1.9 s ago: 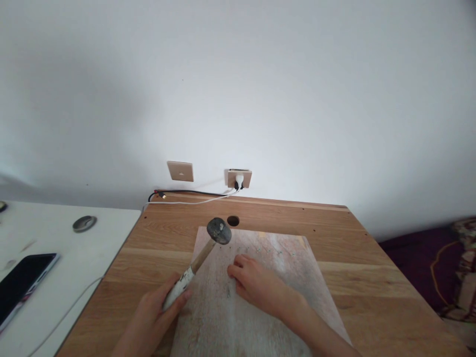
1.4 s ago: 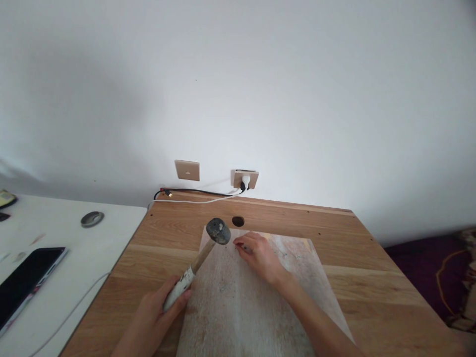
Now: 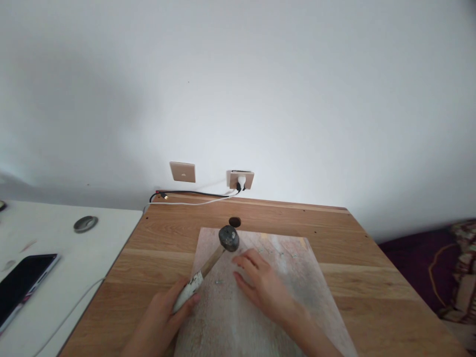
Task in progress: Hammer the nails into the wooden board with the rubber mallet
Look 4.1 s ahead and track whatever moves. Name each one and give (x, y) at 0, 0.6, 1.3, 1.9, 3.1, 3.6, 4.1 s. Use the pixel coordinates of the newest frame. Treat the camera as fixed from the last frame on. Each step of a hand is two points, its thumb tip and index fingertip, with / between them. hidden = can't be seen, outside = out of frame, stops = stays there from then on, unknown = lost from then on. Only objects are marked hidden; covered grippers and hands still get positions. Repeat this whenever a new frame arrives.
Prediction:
rubber mallet with black head and white-wrapped wooden handle: (208, 266) (194, 264) (193, 264) (198, 267) hidden hidden (278, 309)
left hand: (196, 294)/(199, 291) (183, 294)/(187, 295) (181, 296)/(186, 292) (184, 299)/(189, 291) unknown
right hand: (239, 272)/(230, 263) (231, 258)/(224, 263) (228, 249)/(221, 246) (229, 250)/(223, 229) (325, 273)/(330, 263) (334, 290)/(329, 285) (330, 314)/(321, 298)

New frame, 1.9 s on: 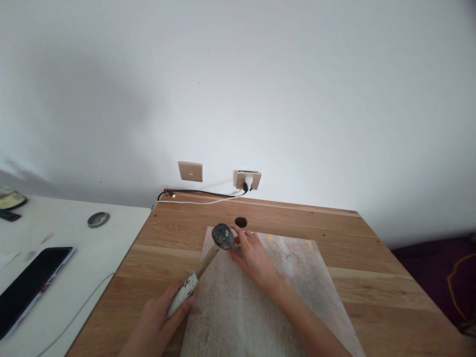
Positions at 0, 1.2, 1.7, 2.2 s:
rubber mallet with black head and white-wrapped wooden handle: (205, 265) hidden hidden (284, 311)
right hand: (235, 250)/(230, 228) (335, 277)/(340, 267) (343, 295)/(338, 290) (339, 320)/(329, 302)

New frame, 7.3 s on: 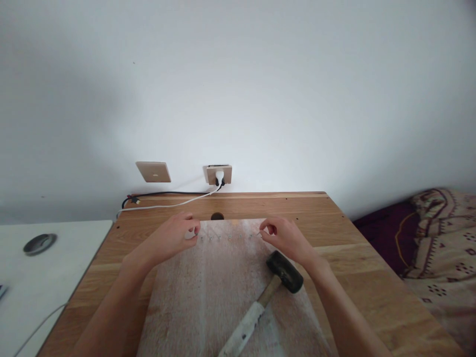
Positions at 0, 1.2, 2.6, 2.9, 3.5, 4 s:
left hand: (193, 236)/(194, 238) (200, 240)/(205, 242) (212, 240)/(211, 247) (209, 218)/(205, 230) (219, 242)/(218, 244) (220, 240)/(225, 244)
right hand: (263, 232)/(261, 235) (252, 233)/(251, 238) (245, 221)/(243, 236) (228, 239)/(232, 240) (243, 226)/(247, 243) (243, 244)/(241, 252)

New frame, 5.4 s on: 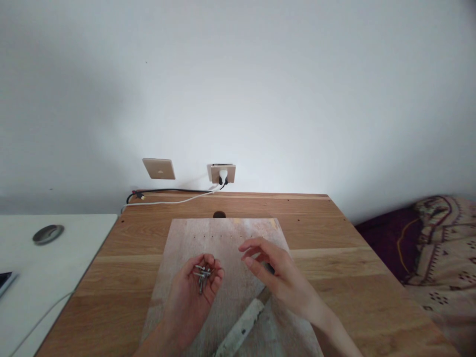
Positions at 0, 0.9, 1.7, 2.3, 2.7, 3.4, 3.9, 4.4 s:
pale wooden board: (228, 281) (228, 281) (228, 281) (228, 281) (228, 281) (228, 281) (228, 281) (168, 279)
bunch of small metal nails: (202, 274) hidden hidden hidden hidden (243, 284) stops
left hand: (202, 257)/(205, 258) (228, 277)/(234, 286) (233, 268)/(239, 279) (229, 268)/(237, 277) (229, 266)/(238, 273) (184, 292)/(192, 278) (173, 343)/(183, 305) (99, 330)/(109, 296)
right hand: (248, 260)/(242, 253) (262, 271)/(255, 263) (267, 272)/(261, 266) (267, 273)/(260, 266) (269, 277)/(262, 267) (282, 301)/(275, 284) (295, 308)/(298, 290) (239, 309)/(236, 286)

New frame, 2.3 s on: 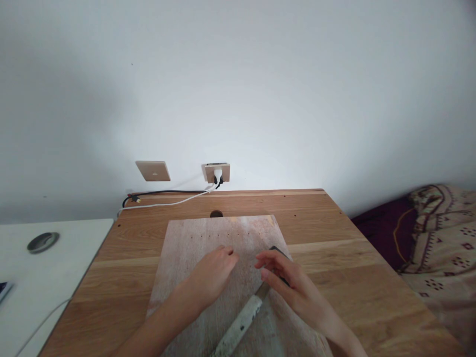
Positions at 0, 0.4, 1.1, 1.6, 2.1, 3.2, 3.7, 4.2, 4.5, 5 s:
rubber mallet with black head and white-wrapped wooden handle: (261, 293) (261, 293) (261, 293) (261, 293) (261, 293) (261, 293) (281, 298) (215, 301) (151, 299) (142, 284)
pale wooden board: (225, 278) (225, 278) (225, 278) (226, 279) (164, 280) (228, 277) (242, 284) stops
left hand: (226, 266)/(234, 274) (225, 264)/(234, 271) (181, 292)/(189, 278) (172, 342)/(181, 305) (97, 335)/(106, 301) (174, 347)/(176, 314) (265, 339)/(261, 322) (208, 329)/(211, 324) (172, 323)/(174, 347) (152, 314)/(154, 323)
right hand: (262, 269)/(255, 262) (264, 272)/(258, 263) (278, 295)/(271, 279) (292, 301)/(294, 283) (237, 305)/(233, 283) (295, 292)/(292, 274) (330, 303)/(327, 291) (310, 292)/(306, 285) (251, 288)/(236, 287) (227, 281)/(224, 287)

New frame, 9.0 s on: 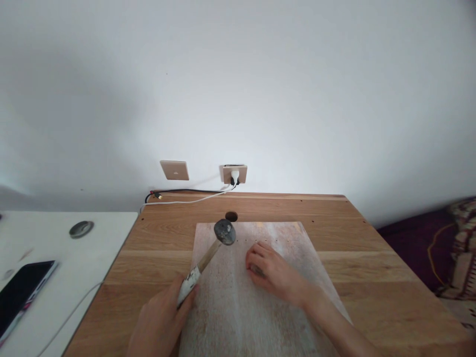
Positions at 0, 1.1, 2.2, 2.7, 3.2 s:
rubber mallet with black head and white-wrapped wooden handle: (206, 260) (207, 260) (202, 254) (203, 257) (225, 258)
left hand: (189, 288)/(188, 297) (189, 289)/(190, 298) (186, 282)/(185, 292) (185, 286)/(186, 293) (206, 283)/(205, 287)
right hand: (253, 268)/(248, 272) (238, 241)/(232, 233) (261, 249)/(256, 253) (249, 241)/(244, 244) (257, 245)/(251, 232)

